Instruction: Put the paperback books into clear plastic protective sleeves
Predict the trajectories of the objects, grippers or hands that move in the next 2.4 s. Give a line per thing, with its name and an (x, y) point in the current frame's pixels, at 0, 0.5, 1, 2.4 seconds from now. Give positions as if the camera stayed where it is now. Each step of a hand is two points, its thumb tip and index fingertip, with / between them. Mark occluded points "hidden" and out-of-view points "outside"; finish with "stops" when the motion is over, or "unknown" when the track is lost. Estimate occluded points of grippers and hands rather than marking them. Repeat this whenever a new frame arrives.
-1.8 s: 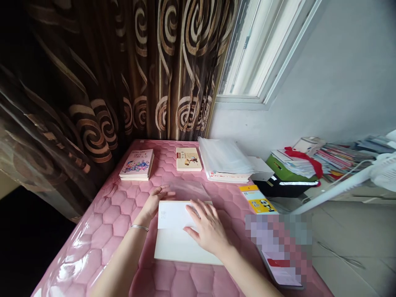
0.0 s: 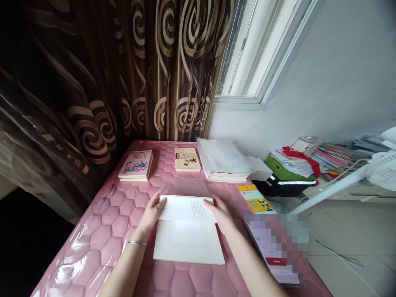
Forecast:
left hand: (167, 198)/(165, 187) (167, 198)/(167, 189) (167, 197)/(166, 202) (167, 198)/(163, 204)

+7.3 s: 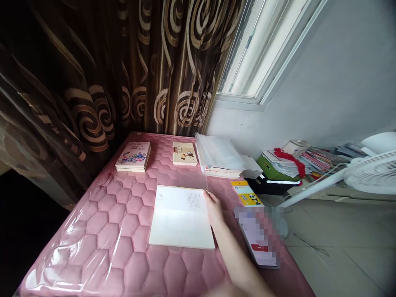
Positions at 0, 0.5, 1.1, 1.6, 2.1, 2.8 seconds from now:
left hand: (232, 283)/(231, 266) (162, 191)/(157, 188) (163, 192)/(161, 196) (162, 191)/(159, 197) (161, 193)/(158, 188) (161, 190)/(159, 194)

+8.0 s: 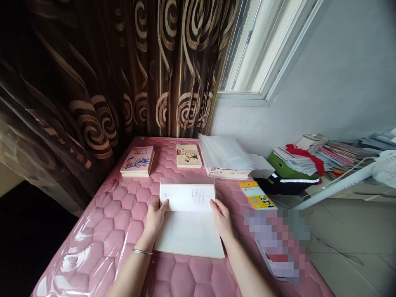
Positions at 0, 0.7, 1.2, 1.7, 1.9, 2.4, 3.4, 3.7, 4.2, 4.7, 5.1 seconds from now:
cream paperback book: (189, 219) (188, 219) (189, 219) (188, 219) (189, 219) (188, 217) (188, 217) (189, 218) (189, 219) (188, 229) (189, 231)
clear plastic book sleeve: (187, 191) (187, 189) (188, 189) (188, 190) (187, 190) (187, 190) (188, 189) (188, 190) (189, 188) (188, 221) (188, 228)
left hand: (169, 199)/(168, 202) (169, 199)/(168, 203) (168, 197)/(167, 202) (168, 200)/(169, 200) (169, 199)/(169, 201) (167, 199)/(168, 201) (166, 198)/(167, 202) (166, 198)/(166, 203) (165, 197)/(164, 206) (157, 219)/(168, 215) (148, 230)/(167, 225)
right hand: (210, 201)/(206, 204) (210, 200)/(205, 201) (210, 200)/(206, 205) (210, 200)/(205, 202) (210, 200)/(205, 202) (210, 201)/(206, 204) (211, 200)/(206, 205) (210, 201)/(206, 205) (210, 200)/(206, 204) (222, 228)/(208, 225) (233, 243)/(208, 236)

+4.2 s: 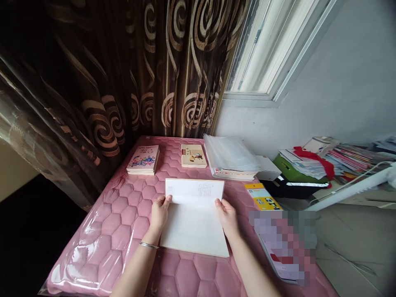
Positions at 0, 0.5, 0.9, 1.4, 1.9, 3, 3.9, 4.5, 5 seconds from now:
cream paperback book: (194, 217) (193, 226) (194, 228) (192, 230) (191, 228) (190, 208) (188, 208) (188, 207) hidden
clear plastic book sleeve: (194, 187) (193, 219) (194, 226) (193, 227) (191, 226) (190, 208) (188, 208) (188, 207) hidden
left hand: (171, 195)/(170, 203) (163, 215)/(173, 212) (154, 226)/(172, 222) (197, 264)/(204, 238) (181, 211)/(182, 203) (175, 210)/(168, 202) (185, 222)/(184, 205) (186, 219)/(183, 204) (191, 201)/(191, 191)
right hand: (215, 200)/(210, 203) (227, 227)/(213, 224) (238, 243)/(213, 234) (238, 255)/(212, 237) (225, 253)/(221, 251) (201, 202)/(202, 197) (199, 208)/(200, 205) (199, 203)/(199, 200) unknown

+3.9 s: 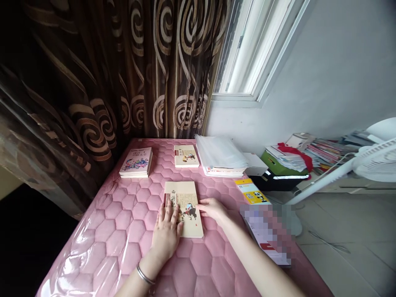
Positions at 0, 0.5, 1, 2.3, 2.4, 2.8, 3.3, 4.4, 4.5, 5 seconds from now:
cream paperback book: (183, 208) (183, 207) hidden (189, 215) (188, 214) (188, 213) (187, 214) (185, 218) stops
clear plastic book sleeve: (183, 208) (183, 207) hidden (183, 199) (181, 189) (181, 184) (181, 185) (181, 188) stops
left hand: (180, 222)/(179, 205) (181, 219)/(178, 204) (184, 200)/(184, 191) (168, 212)/(168, 204) (166, 195)/(165, 198) (164, 178)/(164, 180) (161, 196)/(160, 187) (160, 198)/(163, 193) (160, 198)/(163, 193) (163, 187)/(160, 183)

